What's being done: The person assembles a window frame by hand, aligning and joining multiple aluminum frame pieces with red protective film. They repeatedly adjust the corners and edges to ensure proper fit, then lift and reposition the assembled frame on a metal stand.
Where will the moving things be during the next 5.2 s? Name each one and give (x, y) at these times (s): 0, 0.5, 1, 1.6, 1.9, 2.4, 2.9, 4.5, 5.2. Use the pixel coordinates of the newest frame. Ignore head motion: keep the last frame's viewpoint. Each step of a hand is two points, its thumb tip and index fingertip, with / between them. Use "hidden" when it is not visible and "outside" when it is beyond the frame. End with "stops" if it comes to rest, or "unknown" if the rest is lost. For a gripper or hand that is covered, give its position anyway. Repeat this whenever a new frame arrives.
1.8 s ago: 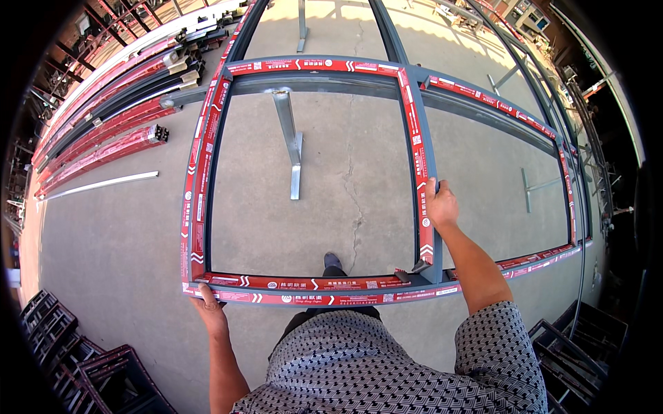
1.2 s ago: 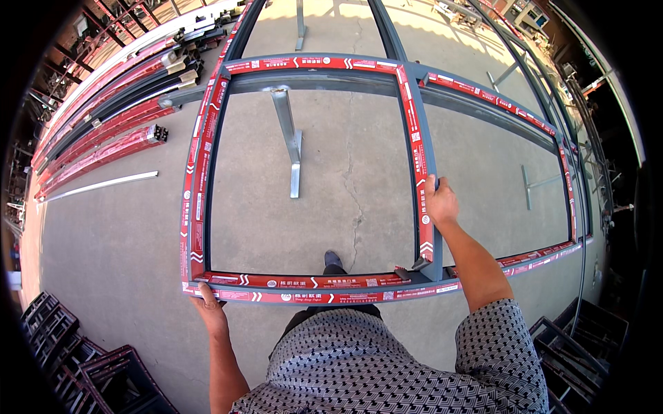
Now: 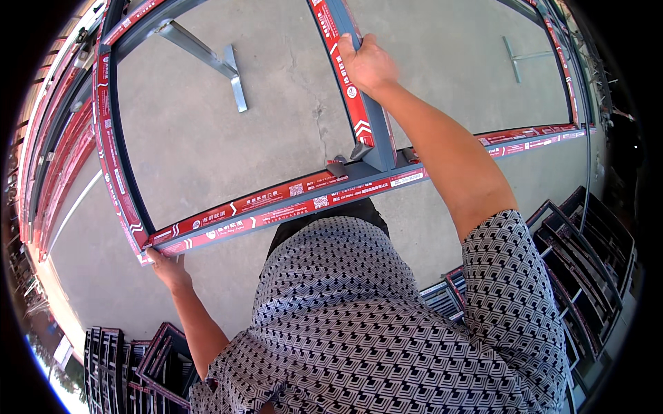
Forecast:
gray aluminum window frame with red film: (334, 8) (329, 15) outside outside outside outside outside outside outside
left hand: (145, 248)/(156, 239) (152, 239)/(161, 239) (154, 238)/(165, 238) (157, 245)/(151, 270) (152, 121)/(131, 123) outside outside (333, 1)/(320, 2) (350, 91)/(334, 91)
right hand: (345, 37)/(364, 50) (339, 38)/(355, 51) (343, 36)/(355, 53) (352, 39)/(359, 60) (360, 50)/(361, 65) (366, 60)/(364, 69) (368, 74)/(369, 76) (377, 96)/(381, 109) (376, 107)/(379, 111)

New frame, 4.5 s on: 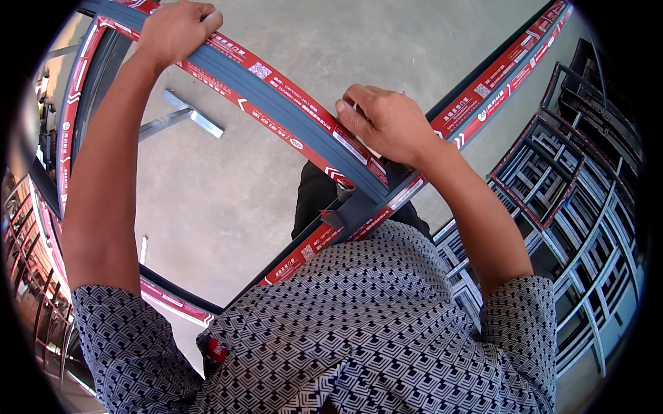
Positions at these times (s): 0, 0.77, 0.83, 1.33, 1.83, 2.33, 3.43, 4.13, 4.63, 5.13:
gray aluminum window frame with red film: (119, 12) (108, 10) (106, 12) (124, 49) (173, 55) outside (50, 92) (49, 114) (34, 168) (31, 115)
left hand: (211, 13)/(201, 23) (308, 113)/(291, 121) (313, 117)/(294, 126) (288, 106)/(273, 112) (227, 174)/(223, 159) (182, 277)/(171, 272) (189, 259)/(191, 254) (181, 258)/(187, 252) (194, 256)/(194, 246) (170, 264)/(170, 253)
right hand: (343, 103)/(358, 108) (350, 113)/(356, 112) (347, 112)/(354, 111) (325, 102)/(330, 98) (336, 84)/(351, 87) (400, 74)/(401, 54) (369, 115)/(374, 107) (343, 134)/(346, 117) (195, 263)/(202, 242) (193, 248)/(202, 235)

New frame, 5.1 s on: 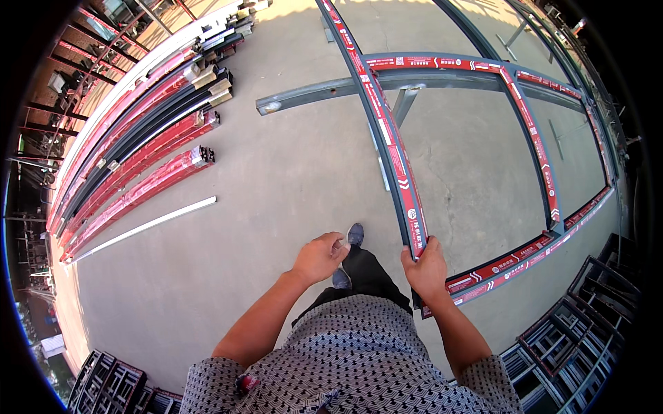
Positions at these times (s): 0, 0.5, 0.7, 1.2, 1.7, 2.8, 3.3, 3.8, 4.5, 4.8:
gray aluminum window frame with red film: (510, 69) (500, 56) (500, 54) (491, 46) (493, 53) (485, 76) (409, 83) (488, 58) (522, 87) (522, 82)
left hand: (348, 247)/(340, 239) (348, 171)/(348, 154) (373, 153)/(382, 127) (370, 147)/(385, 127) (372, 150)/(387, 127) (375, 146)/(387, 128) (368, 143)/(380, 122) (353, 136)/(378, 112) (360, 161)/(389, 139) (360, 164)/(390, 141)
right hand: (406, 247)/(425, 243) (402, 245)/(421, 230) (402, 241)/(422, 227) (398, 232)/(425, 218) (396, 237)/(425, 227) (402, 245)/(425, 235) (393, 241)/(415, 223) (390, 210)/(408, 200) (383, 177)/(399, 182) (420, 205)/(399, 228)

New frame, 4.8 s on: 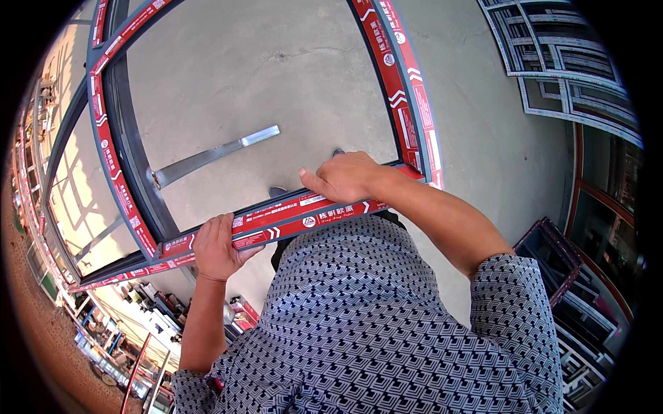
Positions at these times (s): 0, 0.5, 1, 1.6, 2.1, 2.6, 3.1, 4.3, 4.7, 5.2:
gray aluminum window frame with red film: (92, 62) (98, 130) (130, 171) (109, 77) (92, 74) (73, 90) (67, 102) (57, 135) (56, 130) (52, 129)
left hand: (262, 246)/(229, 214) (273, 243)/(237, 212) (281, 240)/(245, 212) (285, 239)/(248, 213) (286, 239)/(250, 215) (287, 237)/(250, 212) (287, 227)/(254, 212) (276, 231)/(266, 226) (276, 229)/(266, 221) (284, 226)/(269, 215)
right hand: (301, 179)/(333, 191) (334, 174)/(357, 195) (351, 162)/(380, 172) (367, 150)/(398, 159) (361, 152)/(397, 161) (314, 162)/(355, 171) (268, 180)/(309, 185) (174, 221)/(215, 218) (177, 222)/(213, 225) (171, 231)/(193, 217)

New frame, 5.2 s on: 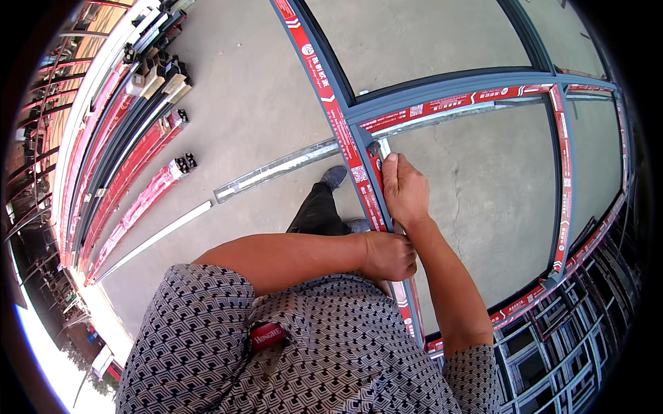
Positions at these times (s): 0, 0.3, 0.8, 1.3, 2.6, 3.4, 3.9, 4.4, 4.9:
gray aluminum window frame with red film: (559, 81) (563, 83) (563, 80) (562, 79) (540, 99) (568, 88) (583, 122) (593, 159) (592, 152)
left hand: (393, 276)/(400, 263) (390, 285)/(404, 264) (388, 300)/(411, 278) (387, 303)/(406, 281) (403, 204)/(369, 188) (393, 192)/(356, 168) (390, 180)/(352, 153) (391, 212)/(385, 193) (372, 202)/(375, 180)
right hand: (385, 154)/(388, 172) (363, 169)/(387, 177) (366, 153)/(380, 172) (365, 156)/(379, 175) (420, 289)/(412, 287) (412, 284)/(399, 297) (416, 282)/(394, 298) (419, 279)/(396, 292) (427, 275)/(401, 288)

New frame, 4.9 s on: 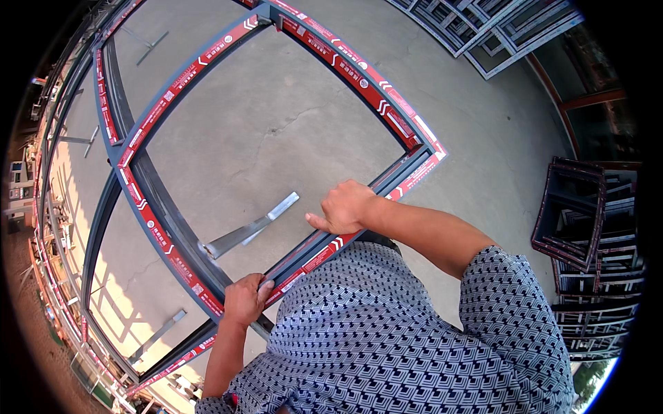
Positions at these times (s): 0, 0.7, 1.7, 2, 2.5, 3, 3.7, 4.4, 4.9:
gray aluminum window frame with red film: (117, 160) (128, 194) (120, 188) (118, 183) (128, 181) (129, 213) (130, 235) (126, 235) (123, 237)
left hand: (272, 284)/(261, 281) (283, 280)/(268, 277) (291, 272)/(278, 273) (292, 272)/(281, 271) (296, 271)/(285, 270) (300, 272)/(285, 276) (306, 270)/(290, 272) stops
right hand: (309, 218)/(345, 221) (326, 229)/(341, 217) (345, 213)/(357, 200) (346, 212)/(358, 199) (344, 215)/(363, 199) (281, 238)/(288, 233) (231, 300)/(237, 299) stops

